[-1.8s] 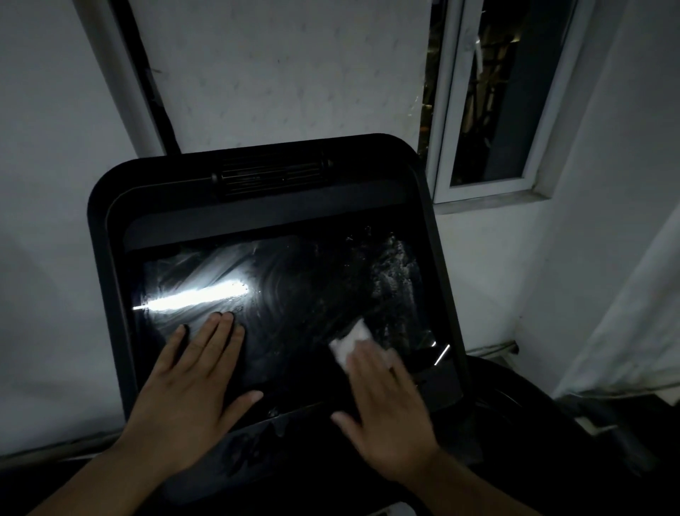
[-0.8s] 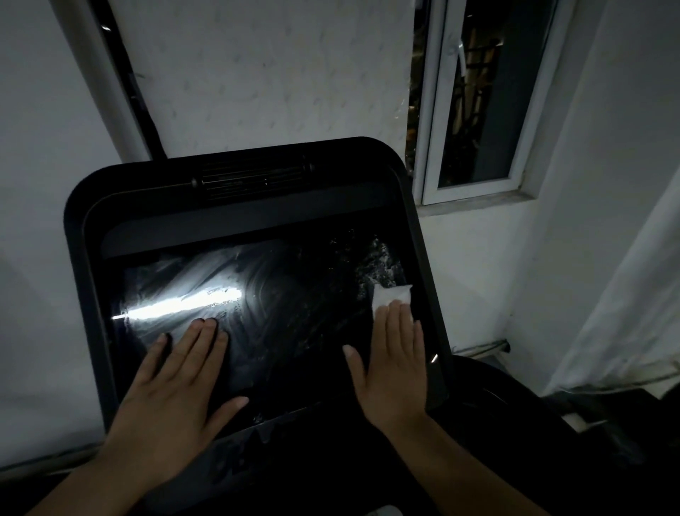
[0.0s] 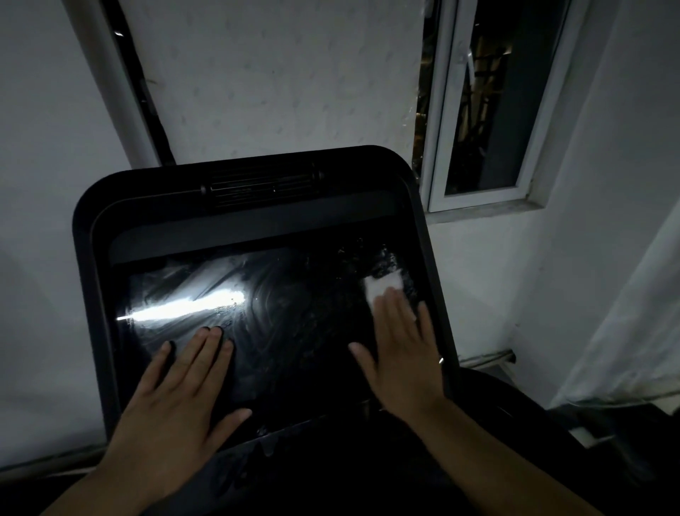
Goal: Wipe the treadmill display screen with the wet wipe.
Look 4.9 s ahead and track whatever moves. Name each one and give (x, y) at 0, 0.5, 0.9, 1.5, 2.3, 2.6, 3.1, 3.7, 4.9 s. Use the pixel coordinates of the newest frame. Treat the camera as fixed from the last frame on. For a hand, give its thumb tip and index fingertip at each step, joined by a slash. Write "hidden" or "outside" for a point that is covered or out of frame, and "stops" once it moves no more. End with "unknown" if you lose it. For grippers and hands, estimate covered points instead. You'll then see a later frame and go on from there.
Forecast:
white wet wipe: (385, 289) (381, 231) (338, 260) (363, 229) (408, 303) (411, 310) (373, 288) (269, 291) (296, 269)
left hand: (244, 408)/(221, 345) (245, 408)/(220, 346) (246, 405)/(220, 344) (246, 406)/(220, 345) (246, 404)/(220, 346) (248, 405)/(221, 347) (244, 401)/(220, 345) (221, 410)/(200, 346) (152, 405)/(151, 347)
right hand: (357, 340)/(387, 301) (351, 275)/(375, 239) (317, 315)/(336, 269) (335, 281)/(363, 240) (385, 363)/(411, 315) (379, 366)/(412, 324) (329, 338)/(369, 302) (247, 359)/(275, 301) (255, 315)/(295, 281)

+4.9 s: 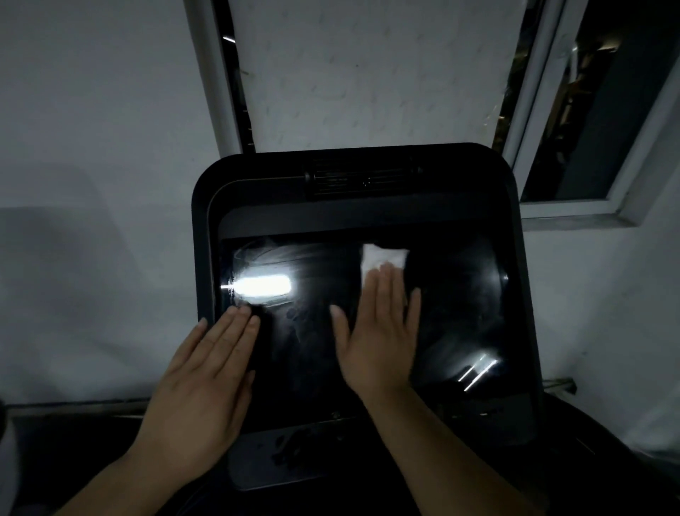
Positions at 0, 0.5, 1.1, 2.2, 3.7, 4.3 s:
white wet wipe: (384, 263) (426, 305) (500, 357) (260, 431) (331, 338) (249, 298)
left hand: (250, 371)/(252, 319) (279, 367)/(280, 316) (301, 371)/(296, 316) (271, 375)/(270, 320) (243, 472)/(262, 393) (227, 504)/(242, 430)
right hand: (340, 303)/(380, 274) (408, 341)/(423, 316) (511, 397)/(502, 364) (244, 458)/(241, 450) (333, 388)/(321, 354) (273, 341)/(252, 318)

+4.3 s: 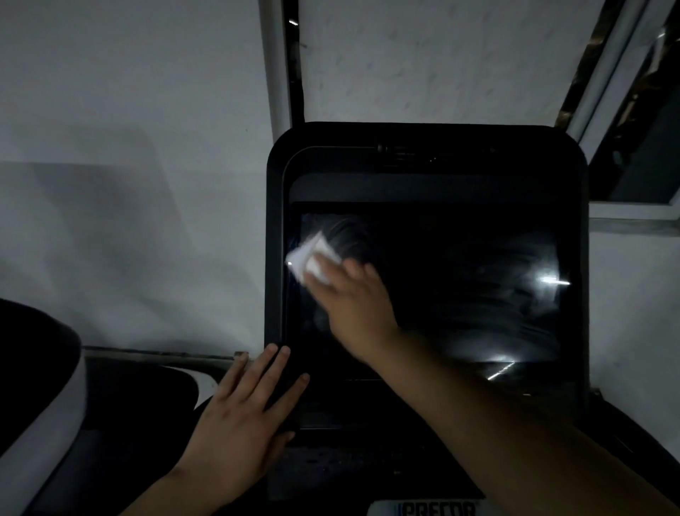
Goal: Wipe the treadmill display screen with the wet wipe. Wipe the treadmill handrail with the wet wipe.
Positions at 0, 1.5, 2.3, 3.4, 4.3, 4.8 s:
white wet wipe: (313, 260) (562, 309) (411, 349) (436, 431) hidden hidden
left hand: (285, 436)/(300, 377) (284, 416)/(294, 373) (307, 426)/(317, 377) (372, 464)/(378, 400) unknown
right hand: (333, 301)/(314, 278) (568, 353)/(555, 317) (420, 395)/(404, 369) (444, 458)/(428, 437) unknown

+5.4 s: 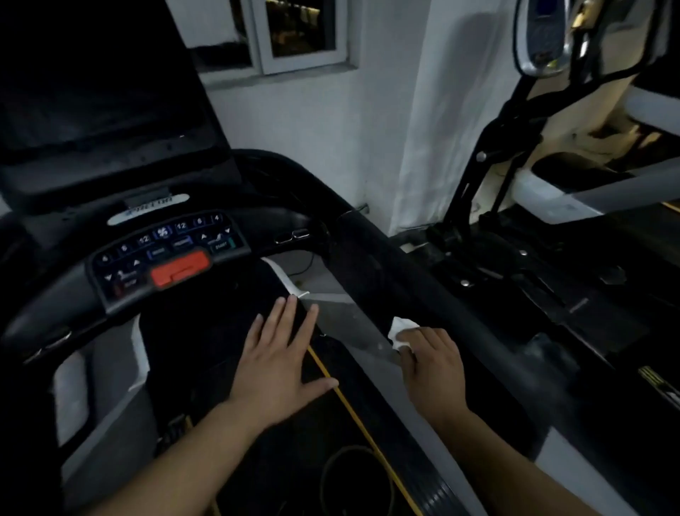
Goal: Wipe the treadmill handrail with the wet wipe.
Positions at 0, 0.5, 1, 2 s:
white wet wipe: (403, 332) (444, 403) (446, 483) outside
left hand: (339, 377)/(310, 302) (403, 472)/(360, 379) outside/(361, 459) outside
right hand: (406, 348)/(399, 343) (458, 423)/(443, 414) (463, 513)/(446, 495) outside

